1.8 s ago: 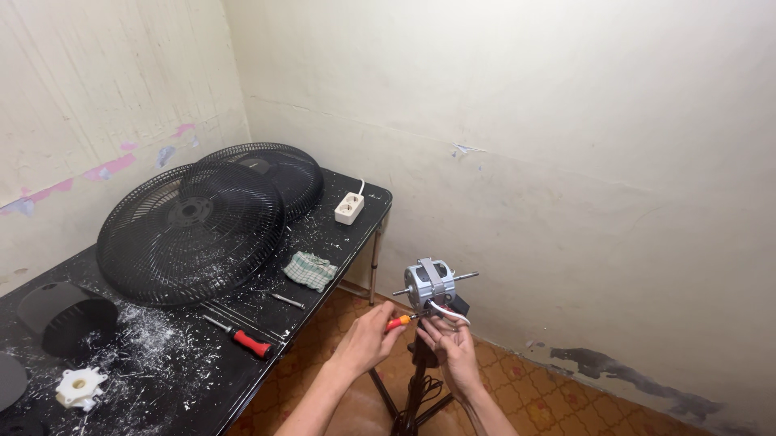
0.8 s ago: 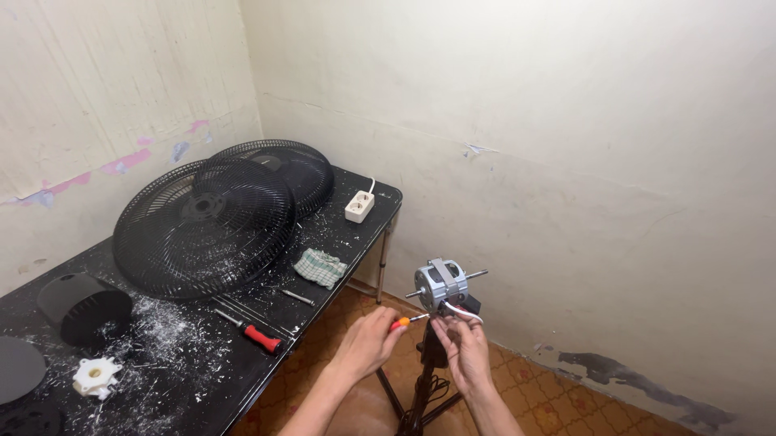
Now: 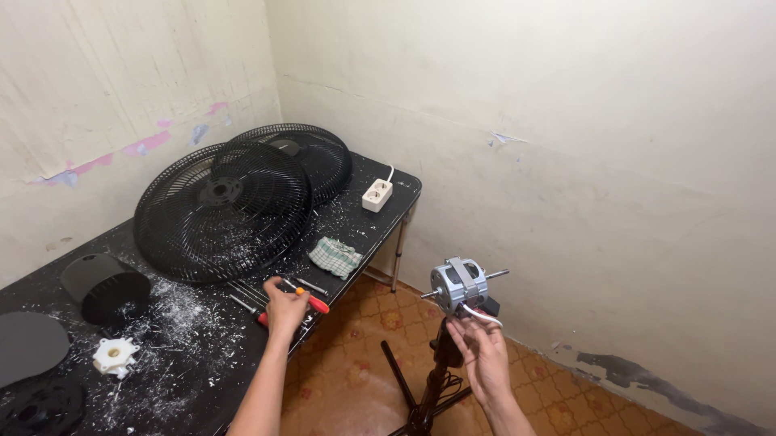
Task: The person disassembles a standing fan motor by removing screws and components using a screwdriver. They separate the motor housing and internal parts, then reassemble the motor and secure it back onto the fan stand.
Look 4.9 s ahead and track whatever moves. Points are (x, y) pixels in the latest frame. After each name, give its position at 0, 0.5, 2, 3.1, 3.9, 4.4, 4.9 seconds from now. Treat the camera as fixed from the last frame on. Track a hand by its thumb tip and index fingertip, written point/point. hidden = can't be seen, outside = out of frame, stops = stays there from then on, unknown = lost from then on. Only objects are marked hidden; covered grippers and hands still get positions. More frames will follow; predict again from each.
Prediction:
small silver screw: hidden hidden hidden hidden hidden (432, 328) (417, 326)
left hand: (306, 293)/(280, 279) (295, 293)/(287, 291) (450, 315)/(451, 312) (451, 313)/(450, 313) (449, 317)/(447, 315) (423, 323)/(435, 324) (414, 327)/(425, 332)
right hand: (475, 323)/(474, 314) (473, 322)/(472, 311) (477, 323)/(469, 312) (474, 323)/(469, 312) (473, 317)/(471, 312) (480, 322)/(477, 316) (452, 355)/(453, 347)

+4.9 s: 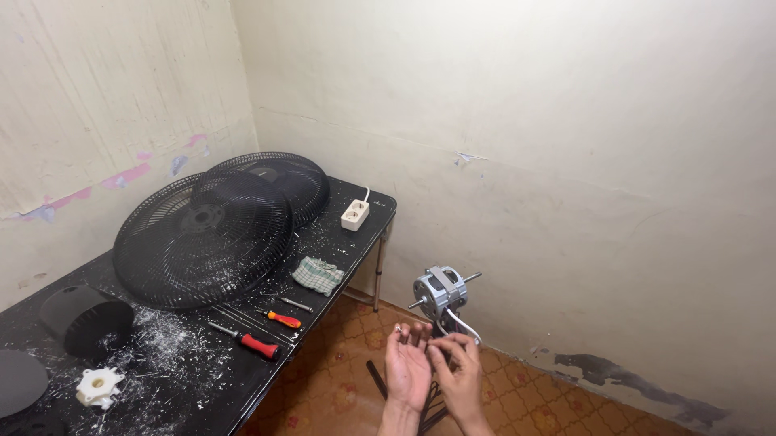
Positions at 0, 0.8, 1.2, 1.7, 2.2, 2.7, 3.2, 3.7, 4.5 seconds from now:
small silver screw: (398, 328) (410, 333) (416, 338) (425, 347) (427, 350) (416, 368) (409, 360) (402, 351) (393, 361)
small silver nut: hidden (423, 368) (422, 363) (422, 356) (421, 353) (409, 369) (395, 366) (391, 359) hidden
left hand: (395, 330)/(405, 333) (408, 337)/(420, 332) (411, 333)/(428, 326) (385, 319)/(427, 298) (381, 318)/(426, 296) (372, 334)/(415, 311) (360, 333)/(402, 310) stops
right hand: (432, 352)/(432, 345) (422, 345)/(419, 323) (426, 348)/(423, 330) (436, 360)/(435, 348) (441, 393)/(442, 373) (451, 388)/(438, 372) (413, 371)/(389, 356) (412, 353)/(411, 345) (403, 371)/(403, 359)

